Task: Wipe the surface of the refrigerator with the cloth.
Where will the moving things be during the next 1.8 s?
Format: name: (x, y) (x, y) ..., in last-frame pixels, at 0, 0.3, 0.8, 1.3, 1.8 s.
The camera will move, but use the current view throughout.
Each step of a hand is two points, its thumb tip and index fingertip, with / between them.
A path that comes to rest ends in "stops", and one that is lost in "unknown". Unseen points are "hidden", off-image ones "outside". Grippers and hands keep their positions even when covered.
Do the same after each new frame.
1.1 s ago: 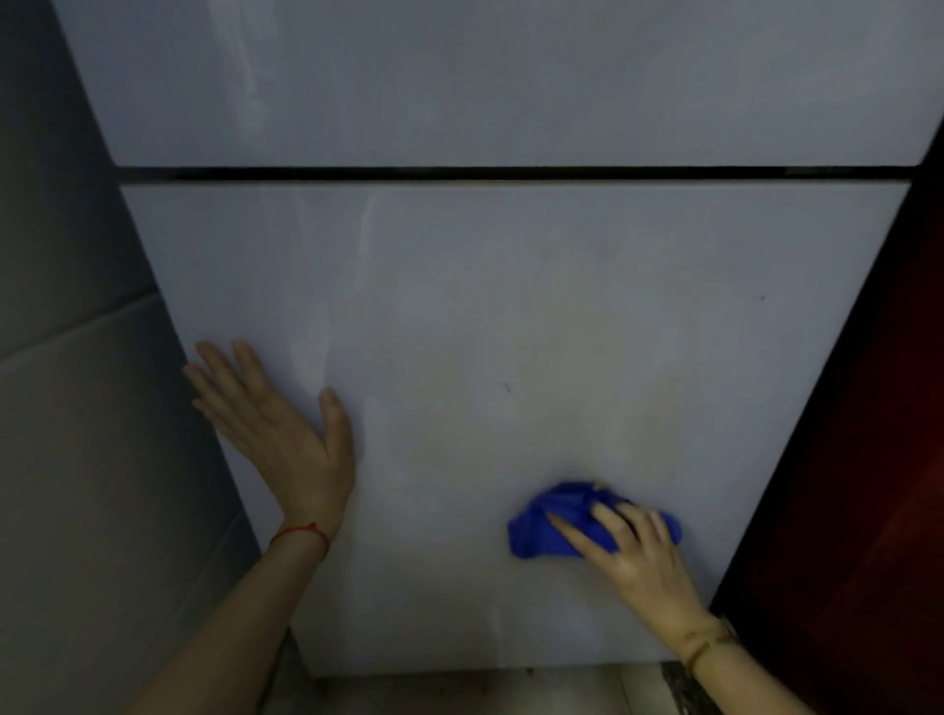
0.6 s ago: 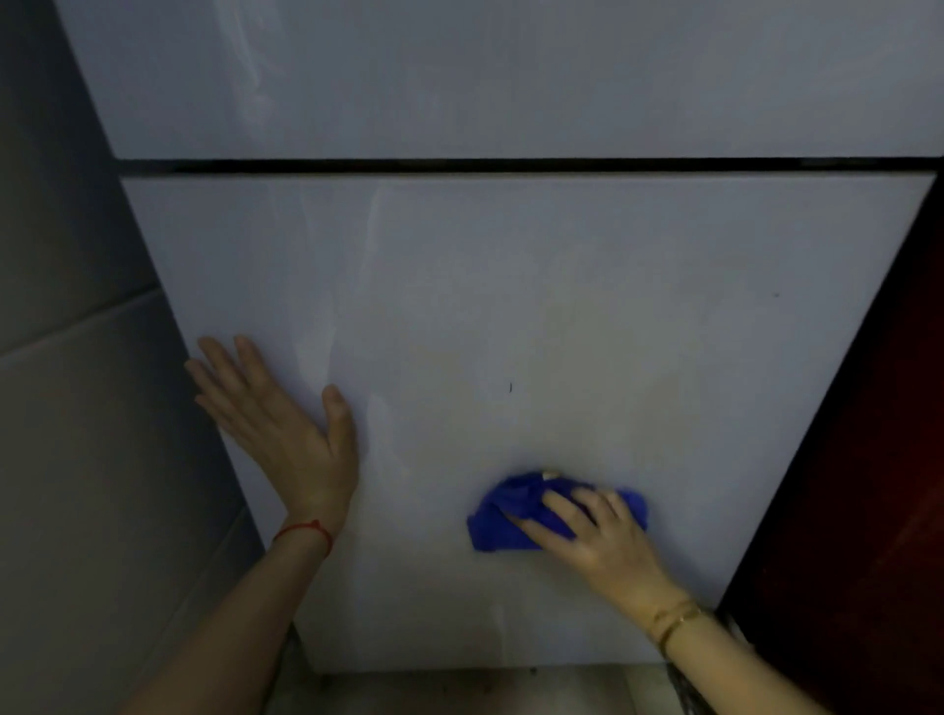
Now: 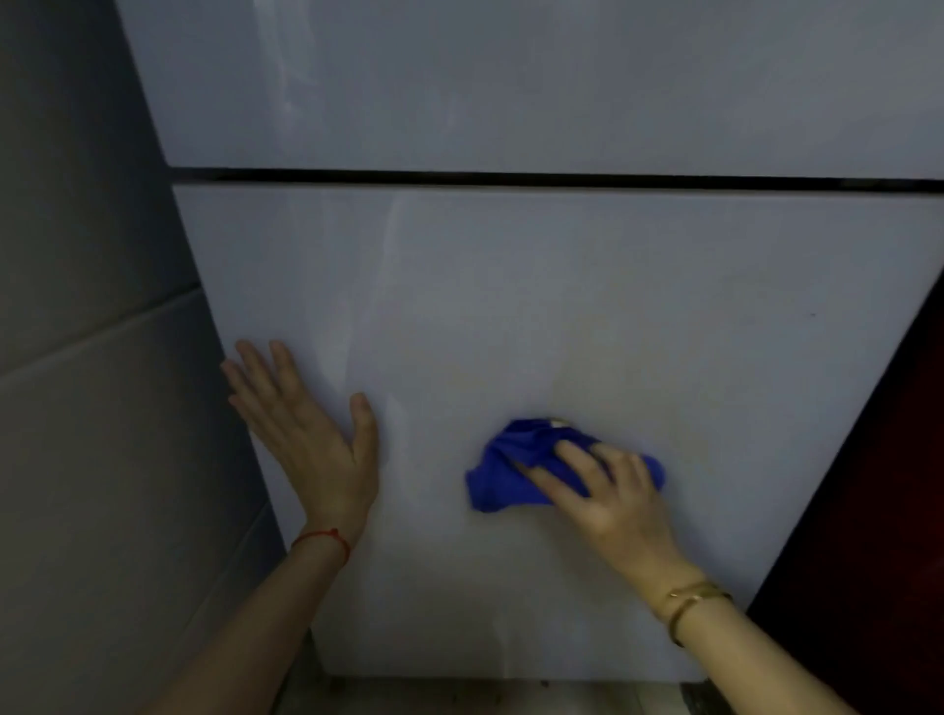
blue cleaning cloth: (543, 460) (600, 266) (603, 283) (557, 371) (593, 414)
right hand: (576, 465)/(533, 449) (619, 286)/(622, 229) (633, 311)/(625, 257) (595, 389)/(562, 355) (633, 433)/(606, 390)

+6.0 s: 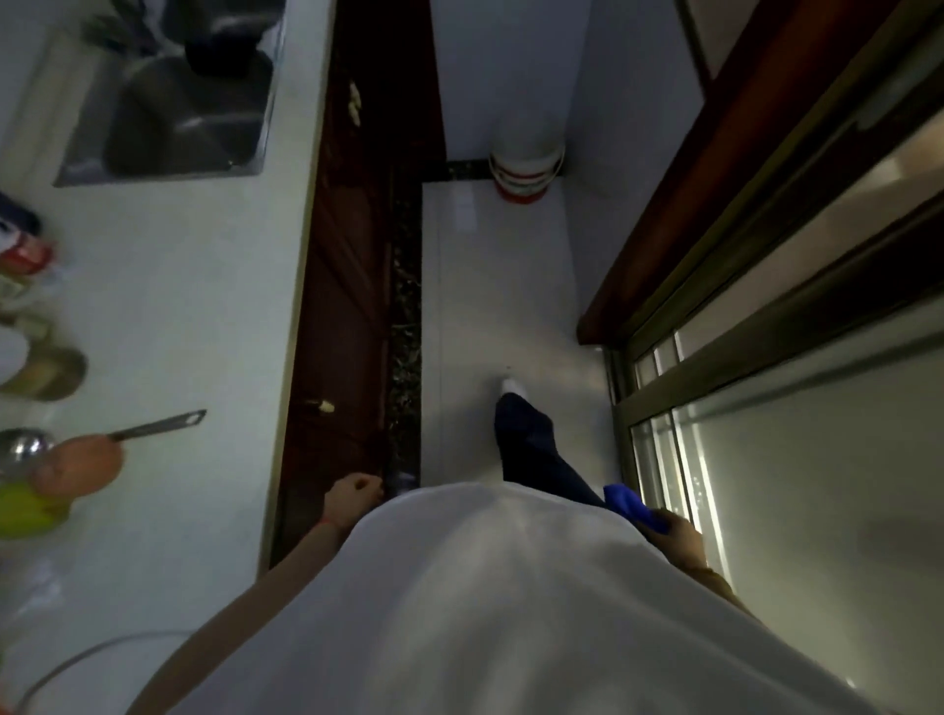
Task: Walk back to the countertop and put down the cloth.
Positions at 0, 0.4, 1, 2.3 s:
blue cleaning cloth: hidden (621, 299) (507, 146) (168, 188)
left hand: (377, 484)/(384, 491) (398, 335)/(401, 347) (334, 226)/(340, 244) (263, 227)/(275, 233)

